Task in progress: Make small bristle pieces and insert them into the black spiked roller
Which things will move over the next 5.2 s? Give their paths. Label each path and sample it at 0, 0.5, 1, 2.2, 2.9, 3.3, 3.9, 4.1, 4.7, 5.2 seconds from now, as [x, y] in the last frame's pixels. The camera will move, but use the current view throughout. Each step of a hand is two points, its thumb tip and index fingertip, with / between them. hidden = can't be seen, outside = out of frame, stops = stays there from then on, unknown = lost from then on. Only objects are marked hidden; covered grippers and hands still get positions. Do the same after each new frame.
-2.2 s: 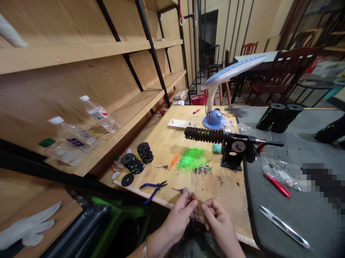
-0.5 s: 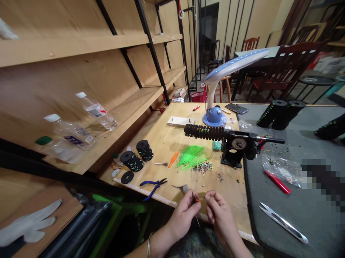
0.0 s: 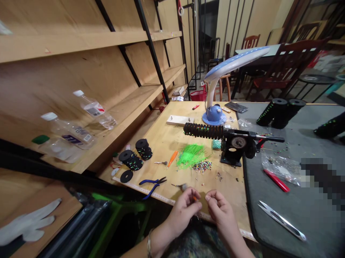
thin needle tool with orange tip: [195, 200] [193, 198] [187, 184] [195, 186] [184, 179] [176, 169] [172, 170] stops
thin needle tool with gray head: [162, 163] [162, 163] [162, 163] [162, 163] [162, 163] [162, 163] [163, 160] [158, 159] [198, 203] [199, 202]
left hand: [203, 205]/[199, 199] [202, 202]/[200, 202] [192, 184]/[194, 187] [205, 188]/[201, 192] [187, 180]/[188, 182] [180, 173]/[176, 164] [162, 162]/[166, 161] [160, 161]/[163, 160] [205, 202]/[201, 204] [206, 201]/[202, 203]
right hand: [206, 194]/[207, 201] [204, 194]/[206, 201] [200, 201]/[203, 207] [212, 191]/[207, 183] [199, 190]/[202, 197] [203, 190]/[204, 196] [203, 191]/[204, 198] [205, 191]/[204, 198] [205, 199]/[205, 204] [204, 198]/[204, 204]

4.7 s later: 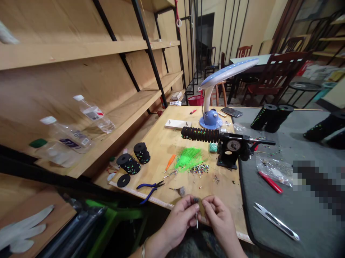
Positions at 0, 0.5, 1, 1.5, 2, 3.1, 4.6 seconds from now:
thin needle tool with gray head: [196, 205] [196, 204] [193, 202] [190, 198] [191, 199] [195, 203] [195, 201]

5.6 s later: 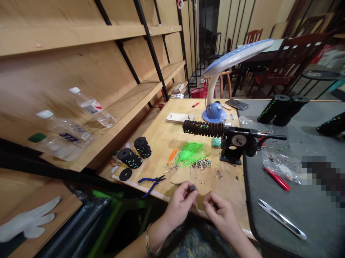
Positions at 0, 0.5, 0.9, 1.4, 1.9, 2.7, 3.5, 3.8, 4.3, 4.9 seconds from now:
right hand: [204, 202]/[207, 210] [212, 197]/[214, 204] [207, 195]/[206, 199] [202, 199]/[204, 207] [200, 198]/[205, 206] [200, 198]/[205, 205] [201, 194]/[204, 201] [201, 193]/[200, 195] [200, 192]/[202, 194] [200, 192]/[203, 195]

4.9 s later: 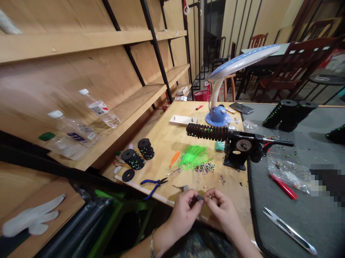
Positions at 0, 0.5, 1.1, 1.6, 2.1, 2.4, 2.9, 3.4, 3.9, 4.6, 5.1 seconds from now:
left hand: [203, 200]/[201, 205] [206, 200]/[201, 203] [206, 195]/[200, 200] [203, 196]/[201, 200] [202, 198]/[203, 202] [203, 197]/[202, 203] [203, 193]/[201, 197] [205, 197]/[203, 200] [205, 201]/[203, 198] [205, 202]/[205, 202] [202, 200]/[202, 202]
right hand: [203, 197]/[205, 200] [203, 195]/[205, 198] [206, 191]/[208, 195] [206, 198]/[205, 200] [204, 195]/[202, 196] [202, 194]/[204, 196] [203, 192]/[204, 195] [204, 193]/[207, 195] [208, 191]/[212, 196] [205, 194]/[209, 198] [206, 202]/[205, 206]

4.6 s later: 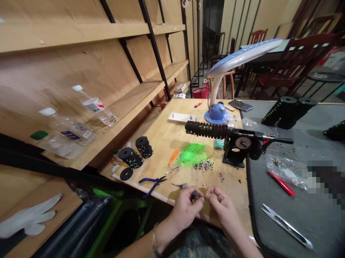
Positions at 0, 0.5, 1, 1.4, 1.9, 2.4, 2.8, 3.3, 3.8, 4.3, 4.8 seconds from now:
thin needle tool with gray head: [195, 195] [192, 194] [188, 195] [186, 194] [186, 192] [175, 181] [175, 189] [189, 199] [192, 196] [187, 194] [155, 165]
left hand: [205, 200]/[204, 200] [201, 198]/[201, 200] [197, 198]/[197, 201] [194, 196]/[194, 200] [194, 195]/[193, 199] [183, 182]/[181, 185] [186, 188]/[185, 189] [201, 186]/[205, 194] [208, 193]/[207, 202] [202, 191]/[201, 199] [153, 166]/[155, 160]
right hand: [204, 192]/[208, 196] [205, 200]/[204, 204] [202, 199]/[205, 207] [201, 199]/[199, 203] [206, 201]/[208, 204] [213, 193]/[216, 200] [214, 191]/[215, 198] [215, 197]/[216, 204] [217, 200]/[214, 178] [204, 199]/[206, 207] [210, 196]/[211, 204]

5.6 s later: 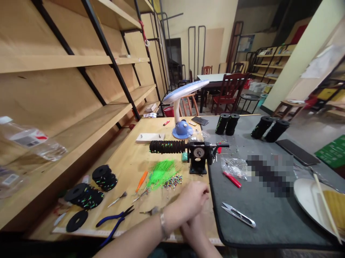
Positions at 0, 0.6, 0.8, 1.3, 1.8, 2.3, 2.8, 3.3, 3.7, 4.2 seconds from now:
left hand: [206, 194]/[210, 196] [217, 185]/[217, 183] [197, 185]/[198, 185] [164, 202]/[165, 201] stops
right hand: [179, 214]/[177, 204] [179, 214]/[176, 214] [184, 207]/[181, 213] [165, 215]/[167, 223] [161, 214]/[164, 221] [161, 214]/[164, 221] [160, 215]/[163, 223] [160, 215]/[163, 222] stops

